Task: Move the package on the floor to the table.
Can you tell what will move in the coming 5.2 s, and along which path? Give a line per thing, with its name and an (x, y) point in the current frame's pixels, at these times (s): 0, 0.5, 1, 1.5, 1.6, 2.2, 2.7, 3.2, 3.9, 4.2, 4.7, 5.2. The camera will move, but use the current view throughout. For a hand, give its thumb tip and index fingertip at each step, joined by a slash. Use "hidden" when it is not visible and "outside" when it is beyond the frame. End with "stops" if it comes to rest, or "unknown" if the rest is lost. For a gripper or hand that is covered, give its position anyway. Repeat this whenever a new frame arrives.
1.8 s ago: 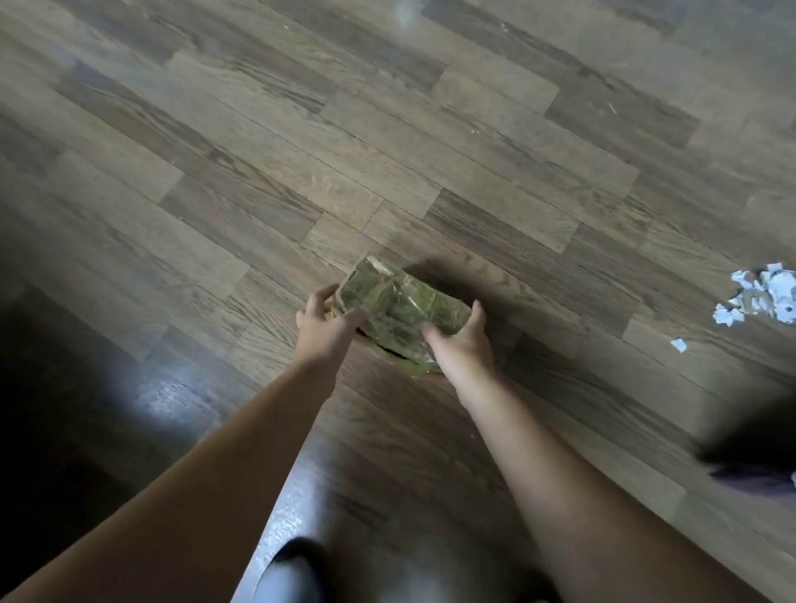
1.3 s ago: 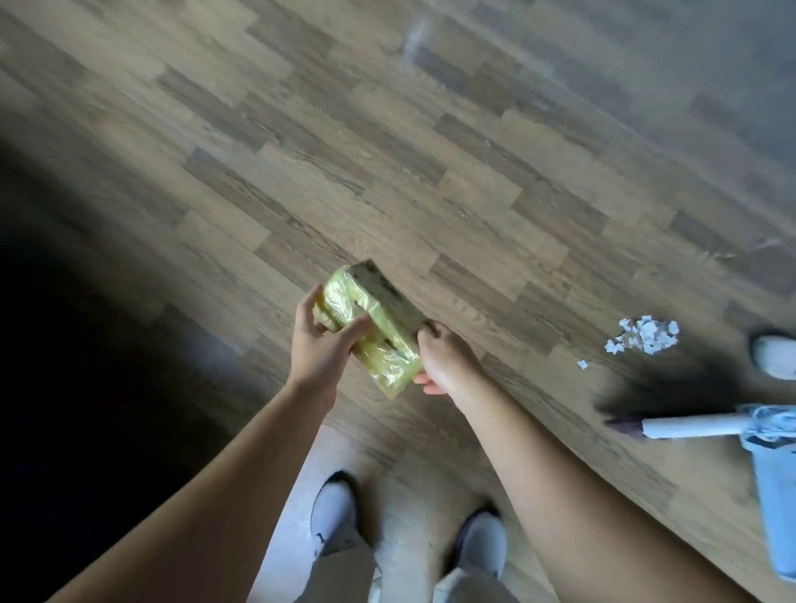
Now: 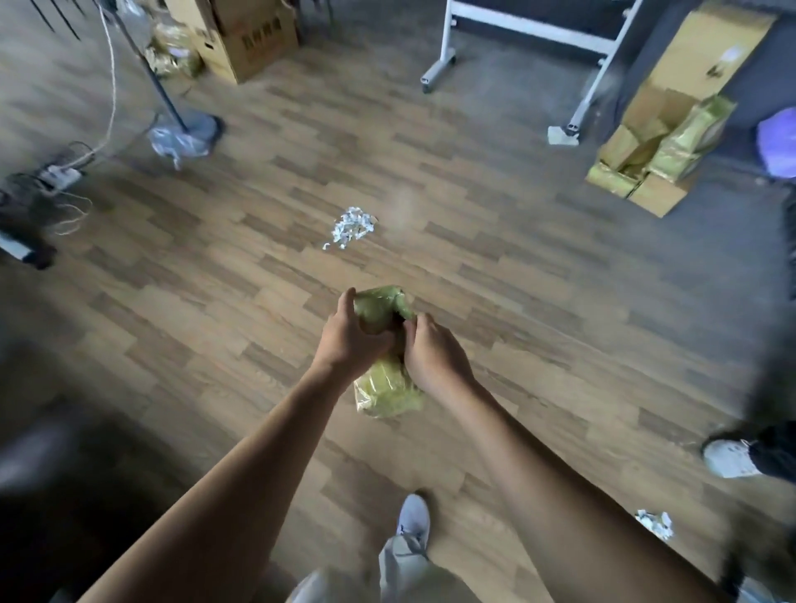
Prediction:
small yellow-taped package: (386, 352) (385, 172) (423, 69) (491, 9) (502, 4) outside outside (596, 16) (566, 131) (568, 161) stops
left hand: (389, 333)/(354, 287) (383, 148)/(362, 119) (436, 43)/(422, 28) outside outside outside outside outside (574, 105)/(571, 112) (568, 138)/(572, 139) (598, 133)/(600, 136) (629, 133)/(630, 136)
right hand: (407, 317)/(414, 328) (399, 136)/(406, 152) (441, 34)/(444, 56) outside outside outside outside outside/(615, 10) (582, 125)/(579, 135) (571, 156)/(573, 164) (601, 150)/(599, 154) (643, 136)/(643, 147)

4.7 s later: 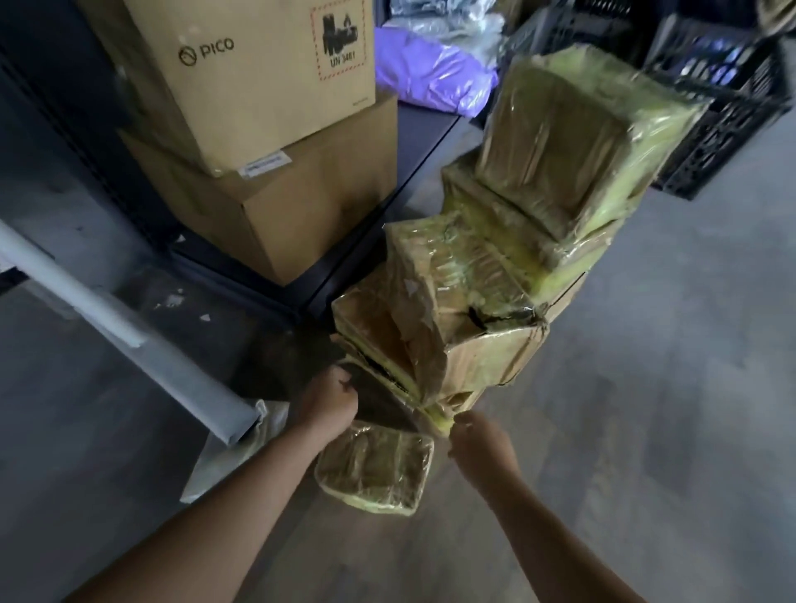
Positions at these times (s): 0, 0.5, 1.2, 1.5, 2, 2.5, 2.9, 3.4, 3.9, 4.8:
taped cardboard box with torn top: (460, 305) (459, 305) (520, 318) hidden hidden hidden hidden hidden hidden hidden
left hand: (349, 386)/(349, 376) (455, 323)/(440, 313) (612, 222)/(463, 311) unknown
right hand: (457, 416)/(448, 417) (528, 302)/(540, 309) (579, 263)/(587, 292) unknown

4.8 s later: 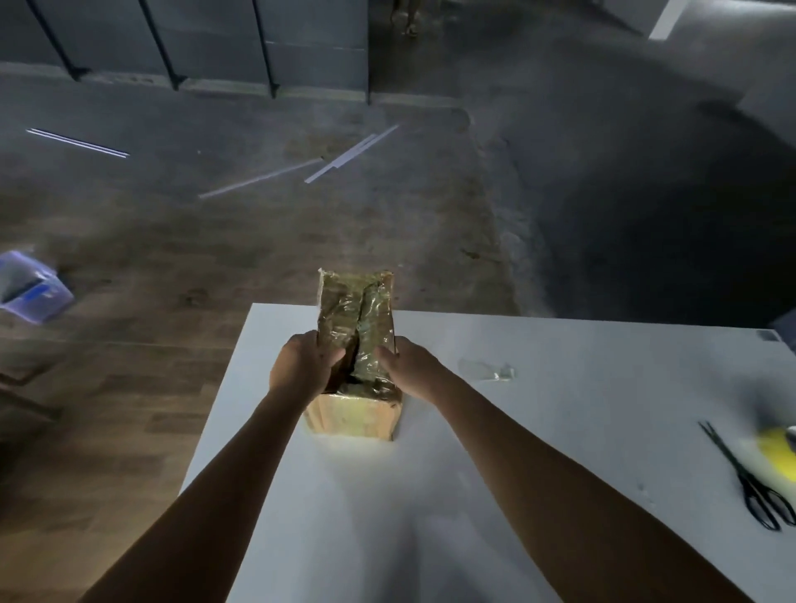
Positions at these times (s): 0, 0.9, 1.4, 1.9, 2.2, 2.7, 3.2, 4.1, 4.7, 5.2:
taped cardboard box with torn top: (356, 354) (366, 372) stops
left hand: (336, 344)/(320, 355) outside outside outside outside outside outside outside outside outside
right hand: (378, 344)/(388, 348) outside outside outside outside outside outside outside outside outside

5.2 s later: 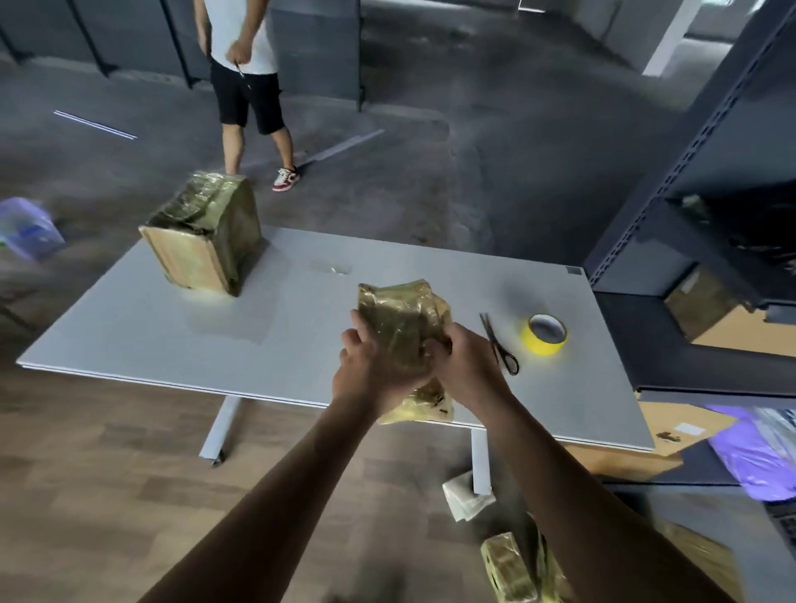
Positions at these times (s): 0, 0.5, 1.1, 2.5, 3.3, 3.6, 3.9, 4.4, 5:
squarish box wrapped in yellow tape: (404, 348) (347, 289) (305, 252) (277, 244) stops
wide taped cardboard box with bent flaps: (706, 557) (706, 557) (706, 557) (706, 557) (706, 557) (706, 557) (706, 557) (704, 591) (692, 588)
left hand: (437, 357)/(358, 308) (360, 293)/(317, 263) (319, 239)/(282, 212) (470, 353)/(474, 346) (663, 516)/(664, 512) (673, 528)/(677, 528) (681, 573)/(686, 577) (673, 590)/(661, 584) (709, 592)/(672, 568)
right hand: (430, 336)/(433, 336) (360, 274)/(362, 281) (320, 230)/(321, 242) (492, 366)/(491, 350) (689, 545)/(681, 523) (698, 556)/(691, 536) (718, 602)/(711, 585) outside outside

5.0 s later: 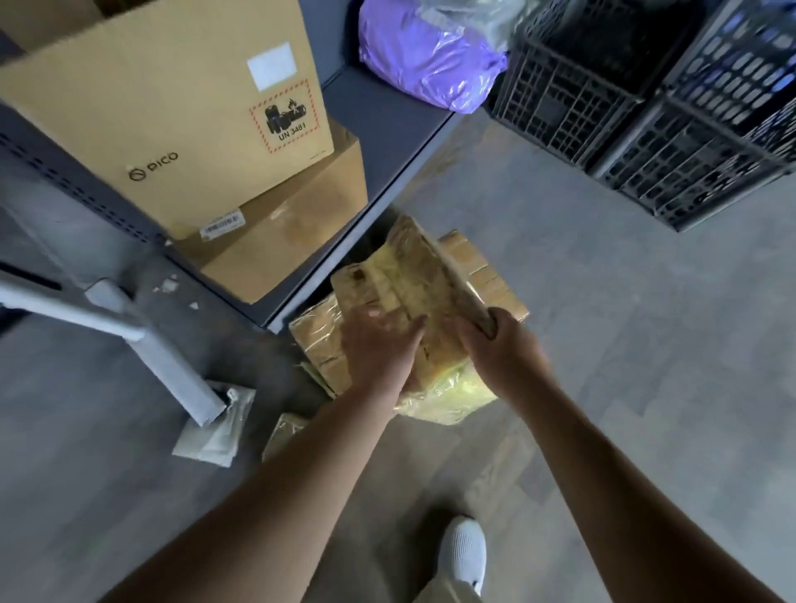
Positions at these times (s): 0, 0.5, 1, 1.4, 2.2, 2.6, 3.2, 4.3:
wide taped cardboard box with bent flaps: (417, 321) (318, 404) hidden hidden hidden hidden hidden hidden
left hand: (432, 306)/(389, 313) (310, 394)/(241, 373) unknown
right hand: (459, 319)/(473, 325) (413, 437)/(439, 456) unknown

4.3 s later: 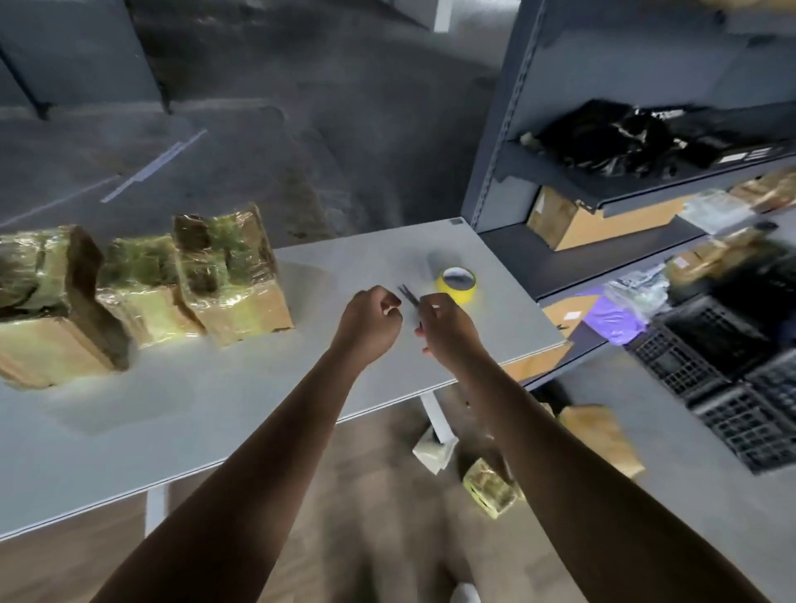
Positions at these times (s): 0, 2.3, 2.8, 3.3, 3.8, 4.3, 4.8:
long cardboard box with yellow tape stripe: (542, 413) (542, 413) (565, 428) (591, 412) (709, 386) (787, 339) (608, 304)
left hand: (392, 307)/(396, 299) (510, 454)/(506, 451) (523, 454)/(525, 444) (561, 425)/(533, 426) (640, 400)/(607, 395) (702, 321)/(656, 328) (537, 295)/(500, 293)
right hand: (422, 302)/(417, 307) (532, 450)/(537, 444) (535, 450)/(537, 438) (569, 433)/(567, 431) (626, 393)/(632, 400) (687, 310)/(692, 295) (551, 265)/(561, 258)

